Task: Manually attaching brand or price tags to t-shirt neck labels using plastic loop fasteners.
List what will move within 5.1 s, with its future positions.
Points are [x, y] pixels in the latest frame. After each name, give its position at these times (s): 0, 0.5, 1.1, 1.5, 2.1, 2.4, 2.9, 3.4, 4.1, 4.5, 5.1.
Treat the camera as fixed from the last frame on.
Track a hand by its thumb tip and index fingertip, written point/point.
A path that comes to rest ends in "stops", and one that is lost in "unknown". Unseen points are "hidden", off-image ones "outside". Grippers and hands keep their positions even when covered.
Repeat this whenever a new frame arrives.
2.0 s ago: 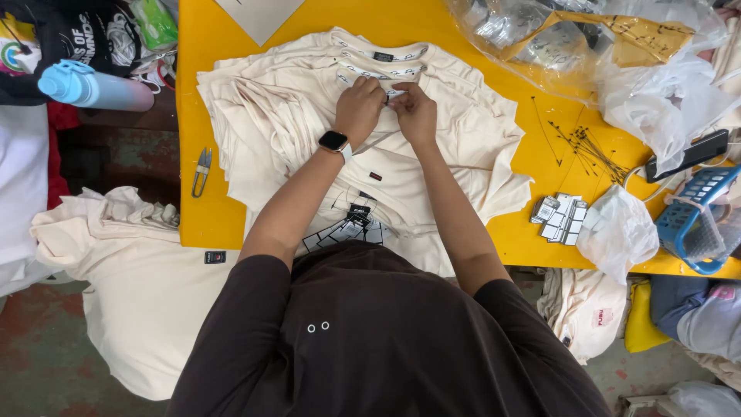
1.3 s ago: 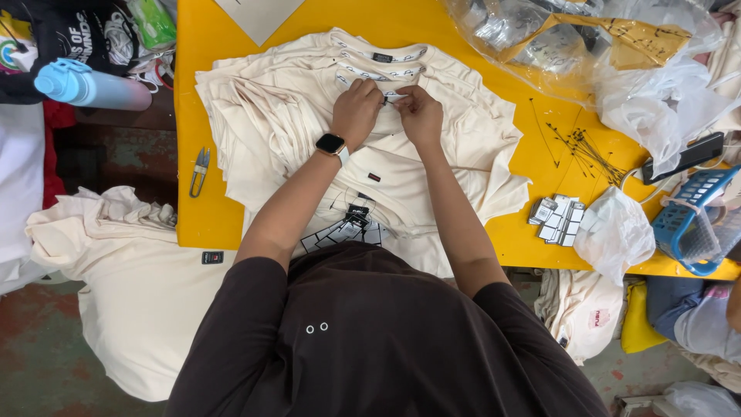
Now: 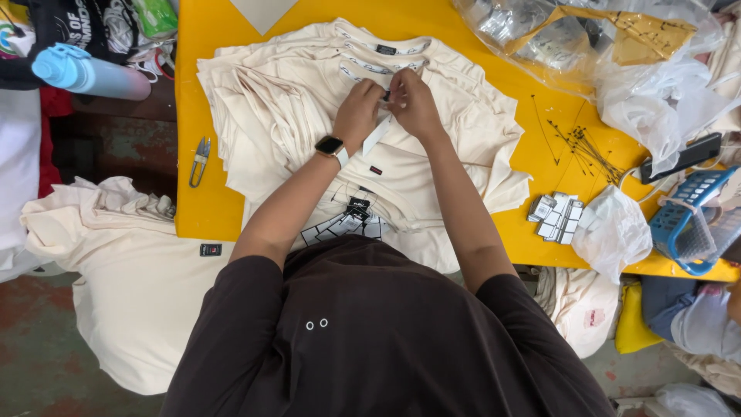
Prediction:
cream t-shirt: [394, 141] [388, 143] [394, 143] [382, 148] [382, 148] [382, 148] [382, 148] [382, 148] [399, 151] [397, 159] [401, 189]
black and white hang tag set: [376, 133] [372, 140] [384, 129] [392, 122] [390, 125] [391, 125] [391, 126] [389, 126] [376, 149] [366, 160] [373, 223]
left hand: [376, 102]/[381, 99] [365, 130]/[366, 112] [370, 129]/[375, 130] [356, 115]/[356, 109] [362, 100]/[364, 90] [368, 103]/[350, 86] [368, 104]/[350, 89] [369, 113]/[356, 99] [393, 131]/[375, 114] [375, 140]/[366, 131] [370, 138]/[375, 92]
right hand: [391, 104]/[395, 91] [364, 103]/[371, 96] [387, 79]/[387, 79] [382, 59]/[380, 52] [376, 85]/[371, 89] [375, 87]/[370, 91] [375, 90]/[369, 96] [375, 108]/[375, 90] [431, 94]/[439, 77] [429, 92]/[436, 55] [415, 217]/[416, 216]

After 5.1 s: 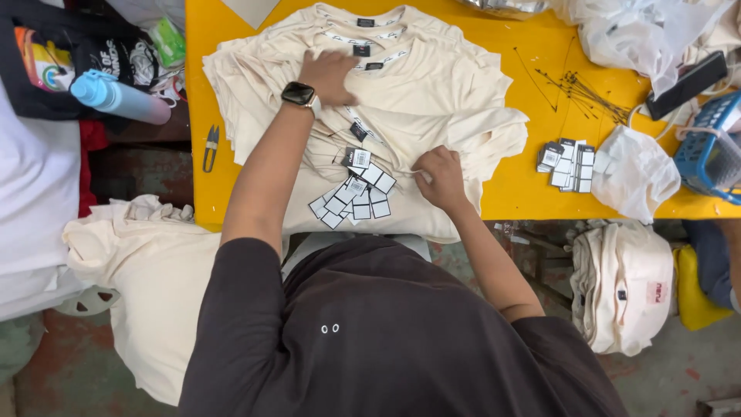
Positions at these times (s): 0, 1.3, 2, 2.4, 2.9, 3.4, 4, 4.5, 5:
cream t-shirt: [396, 145] [376, 137] stops
black and white hang tag set: hidden [567, 161] [564, 165] [562, 169] [561, 167] [593, 143] [505, 157] [427, 143] [397, 109]
thin black loop fastener: hidden hidden hidden hidden [601, 138] [611, 142] [539, 134] [454, 125] [402, 110]
left hand: [360, 104]/[359, 62] [533, 164]/[525, 177] [546, 172]/[538, 173] [551, 172]/[544, 172] [570, 153]/[567, 147] [591, 144]/[597, 149] [515, 145]/[516, 135] [433, 123]/[427, 120] [396, 110]/[390, 111]
right hand: [415, 174]/[415, 171] [538, 185]/[542, 191] [579, 155]/[586, 147] [574, 157]/[579, 150] [587, 141]/[597, 142] [617, 147]/[618, 141] [595, 104]/[587, 106] [459, 126]/[461, 123] [407, 110]/[407, 113]

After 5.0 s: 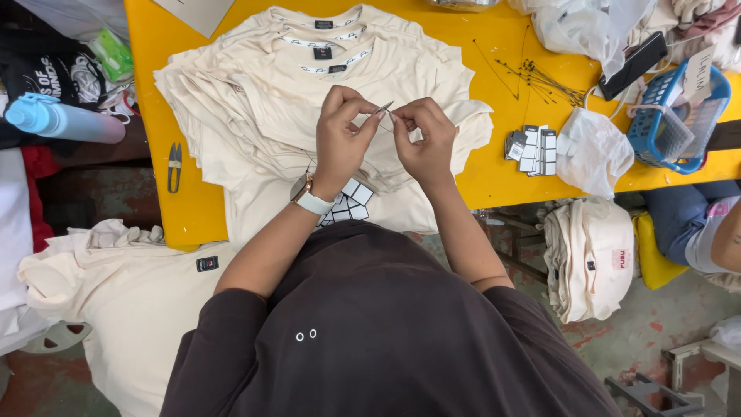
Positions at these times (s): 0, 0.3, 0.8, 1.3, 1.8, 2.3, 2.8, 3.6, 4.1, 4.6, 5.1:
cream t-shirt: [370, 87] [370, 87] [370, 87] [370, 87] [370, 87] [370, 87] [370, 87] [355, 93] [358, 92] [356, 86] [350, 88]
black and white hang tag set: [382, 111] [362, 124] [361, 100] [391, 129] [404, 132] [400, 128] [328, 110] [333, 110] [335, 113] [337, 111] [331, 109]
thin black loop fastener: [388, 112] [374, 102] [366, 101] hidden hidden hidden hidden [351, 65] [351, 73] [341, 69] [330, 65]
left hand: [380, 112]/[375, 114] [366, 103]/[359, 106] [359, 105]/[355, 107] [388, 128]/[388, 130] [405, 136]/[403, 136] [395, 131]/[399, 129] [370, 121]/[377, 121] [330, 76]/[335, 61] [335, 70]/[336, 73] [337, 72]/[339, 72] [332, 92]/[320, 72]
right hand: [393, 112]/[392, 115] [378, 99]/[376, 101] [369, 100]/[368, 104] [399, 128]/[400, 131] [408, 134]/[410, 131] [405, 128]/[405, 131] [379, 119]/[375, 116] [356, 66]/[359, 63] [355, 72]/[353, 73] [362, 75]/[353, 49] [328, 73]/[331, 56]

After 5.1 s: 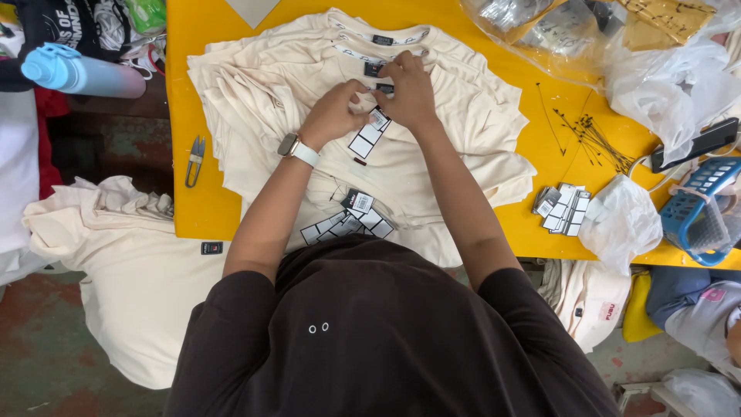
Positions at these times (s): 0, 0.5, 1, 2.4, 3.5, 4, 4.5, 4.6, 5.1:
cream t-shirt: [396, 130] [391, 128] [391, 128] [391, 128] [401, 174] [373, 177] [380, 176] stops
black and white hang tag set: [369, 132] [373, 124] [374, 128] [373, 129] [362, 200] [351, 229] stops
left hand: [374, 119]/[367, 93] [371, 99]/[367, 99] [364, 93]/[366, 88] [367, 94]/[366, 97] [349, 195]/[351, 182] [294, 164]/[301, 152] [394, 196]/[408, 185] [457, 220]/[471, 216] [532, 217]/[524, 217]
right hand: [374, 93]/[382, 76] [358, 66]/[365, 61] [383, 90]/[375, 90] [383, 89]/[376, 92] [445, 155]/[446, 141] [417, 224]/[406, 217] [542, 215]/[564, 207] [534, 221]/[554, 207] [548, 251]/[550, 243]

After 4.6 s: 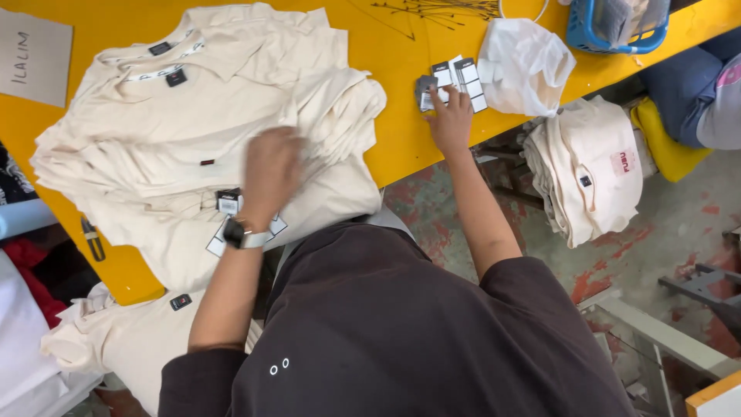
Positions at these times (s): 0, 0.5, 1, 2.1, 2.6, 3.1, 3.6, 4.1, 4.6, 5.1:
black and white hang tag set: hidden [472, 75] [459, 83] [397, 65] [389, 111] [256, 177] [144, 208] [68, 212] [71, 206] [113, 212]
thin black loop fastener: hidden hidden hidden [367, 30] [404, 71] [276, 140] [161, 179] [106, 187] [112, 178] hidden
left hand: [297, 155]/[304, 143] [418, 112]/[413, 117] [418, 112]/[412, 117] [392, 73]/[388, 74] [402, 86]/[394, 81] [264, 146]/[257, 140] [150, 177]/[149, 174] [97, 200]/[90, 197] [90, 199]/[86, 194] [175, 170]/[178, 167]
right hand: [427, 114]/[432, 89] [429, 133]/[436, 125] [456, 68]/[459, 55] [408, 34]/[411, 35] [420, 47]/[424, 38] [276, 139]/[279, 135] [165, 175]/[158, 175] [108, 183]/[97, 174] [112, 174]/[112, 169] [202, 158]/[195, 152]

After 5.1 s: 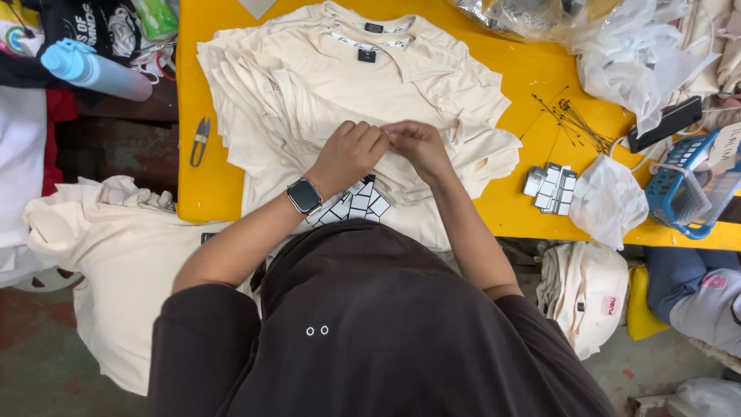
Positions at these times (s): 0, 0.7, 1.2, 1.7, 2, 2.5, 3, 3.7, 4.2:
black and white hang tag set: [324, 142] [338, 52] [338, 57] [339, 61] [332, 58] [341, 51] [374, 64] [339, 63] [365, 77]
left hand: [381, 136]/[384, 134] [384, 68]/[388, 73] [395, 90]/[387, 95] [387, 81]/[381, 86] [382, 77]/[378, 81] [386, 77]/[381, 82] [365, 66]/[370, 63] [387, 80]/[382, 88] [355, 74]/[357, 56]
right hand: [387, 135]/[383, 126] [396, 86]/[388, 63] [385, 99]/[376, 93] [382, 92]/[376, 86] [384, 89]/[379, 79] [381, 95]/[375, 88] [384, 71]/[391, 59] [384, 88]/[377, 83] [389, 62]/[381, 56]

